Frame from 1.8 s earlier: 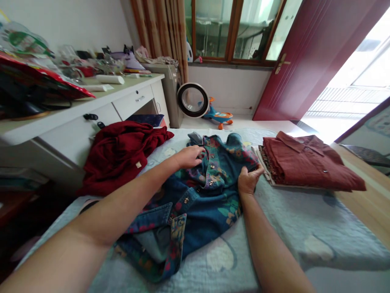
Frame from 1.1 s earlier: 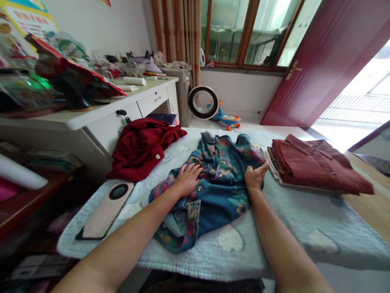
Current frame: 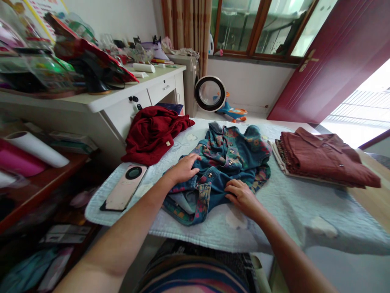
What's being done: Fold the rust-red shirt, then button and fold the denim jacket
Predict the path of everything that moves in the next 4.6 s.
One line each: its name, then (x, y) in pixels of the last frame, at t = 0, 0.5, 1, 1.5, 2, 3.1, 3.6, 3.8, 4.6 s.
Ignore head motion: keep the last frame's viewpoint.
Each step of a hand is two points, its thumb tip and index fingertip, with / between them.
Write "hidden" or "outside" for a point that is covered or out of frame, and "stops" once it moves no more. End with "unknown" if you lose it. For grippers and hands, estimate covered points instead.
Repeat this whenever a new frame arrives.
blue floral denim jacket: (218, 169) (222, 166) (222, 166) (222, 167) (222, 168) (227, 160) (228, 159) (227, 160) (225, 161)
left hand: (199, 169)/(204, 160) (199, 192)/(205, 177) (197, 180)/(200, 178) (197, 179)/(198, 177) (197, 180)/(197, 177) (193, 169)/(195, 168) (196, 157)/(194, 161) (196, 157)/(192, 163) (195, 163)/(193, 161)
right hand: (226, 194)/(223, 193) (238, 178)/(234, 174) (215, 188)/(215, 190) (217, 192)/(225, 184) (215, 201)/(217, 203) (231, 200)/(232, 182) (258, 180)/(251, 178) (242, 186)/(249, 174) (243, 179)/(245, 183)

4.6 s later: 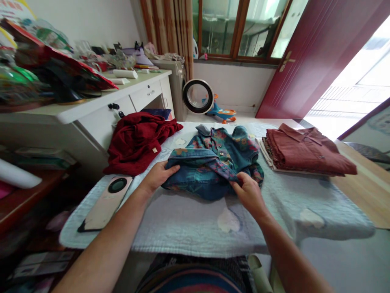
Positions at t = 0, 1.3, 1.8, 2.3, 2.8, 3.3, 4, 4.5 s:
blue floral denim jacket: (213, 163) (222, 166) (224, 167) (227, 173) (224, 166) (223, 169) (223, 150) (219, 140)
left hand: (181, 168)/(181, 167) (190, 180)/(188, 166) (201, 174)/(203, 164) (189, 156)/(189, 150) (181, 149)/(182, 150) (183, 152)/(186, 151) (182, 132)/(181, 131) (189, 118)/(185, 112)
right hand: (232, 180)/(235, 183) (252, 171)/(256, 162) (243, 171)/(244, 167) (261, 163)/(259, 163) (259, 146)/(257, 150) (250, 156)/(247, 157) (259, 129)/(258, 128) unknown

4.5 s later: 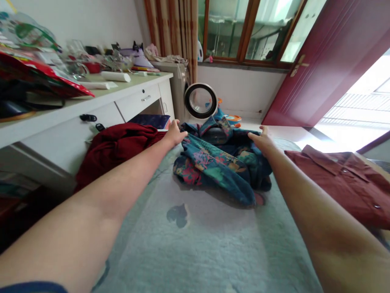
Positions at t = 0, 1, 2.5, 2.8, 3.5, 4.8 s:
blue floral denim jacket: (222, 161) (223, 169) (223, 184) (224, 179) (217, 192) (217, 208)
left hand: (186, 133)/(182, 124) (176, 149)/(179, 149) (159, 186)/(147, 173) (176, 184)/(173, 176) (140, 190)/(140, 180) (193, 234)/(203, 222)

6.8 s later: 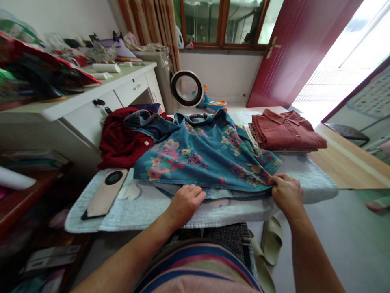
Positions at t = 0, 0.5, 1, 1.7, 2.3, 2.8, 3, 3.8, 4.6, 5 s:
left hand: (200, 199)/(203, 198) (166, 182)/(171, 170) (136, 168)/(133, 160) (187, 203)/(192, 197) (196, 191)/(199, 192) (203, 207)/(202, 197) (202, 202)/(204, 198) (200, 202)/(202, 201) (151, 187)/(162, 180) (139, 196)/(153, 191)
right hand: (278, 185)/(270, 183) (210, 192)/(205, 183) (214, 186)/(209, 188) (212, 196)/(209, 198) (212, 202)/(208, 199) (213, 198)/(210, 201) (212, 198)/(210, 201) (212, 199)/(210, 201) (213, 192)/(203, 188) (212, 199)/(202, 197)

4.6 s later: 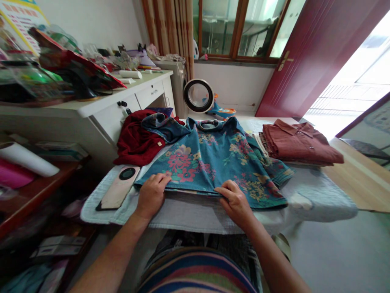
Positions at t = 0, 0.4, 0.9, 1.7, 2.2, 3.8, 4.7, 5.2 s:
left hand: (162, 185)/(172, 180) (151, 193)/(163, 189) (142, 198)/(153, 196) (218, 196)/(220, 182) (221, 197)/(219, 180) unknown
right hand: (222, 197)/(213, 192) (220, 204)/(211, 201) (212, 212)/(209, 207) (269, 183)/(270, 190) (282, 184)/(287, 190) unknown

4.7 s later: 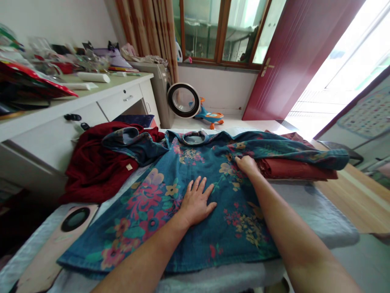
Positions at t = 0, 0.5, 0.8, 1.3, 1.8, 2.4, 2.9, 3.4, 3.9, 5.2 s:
blue floral denim jacket: (195, 184) (195, 183) (196, 183) (195, 182) (197, 184) (194, 190) (192, 191) stops
left hand: (216, 204)/(214, 185) (217, 204)/(215, 186) (217, 205)/(215, 186) (222, 214)/(219, 191) (211, 201)/(212, 189) (151, 155)/(154, 141) (134, 126)/(128, 123) (148, 148)/(148, 144) (148, 146)/(141, 140) (143, 150)/(145, 144)
right hand: (237, 157)/(240, 162) (243, 152)/(245, 151) (234, 158)/(241, 153) (228, 164)/(230, 158) (240, 160)/(241, 158) (238, 152)/(238, 147) (221, 161)/(222, 157) (222, 161)/(222, 158) (223, 161)/(225, 157) (235, 155)/(240, 152)

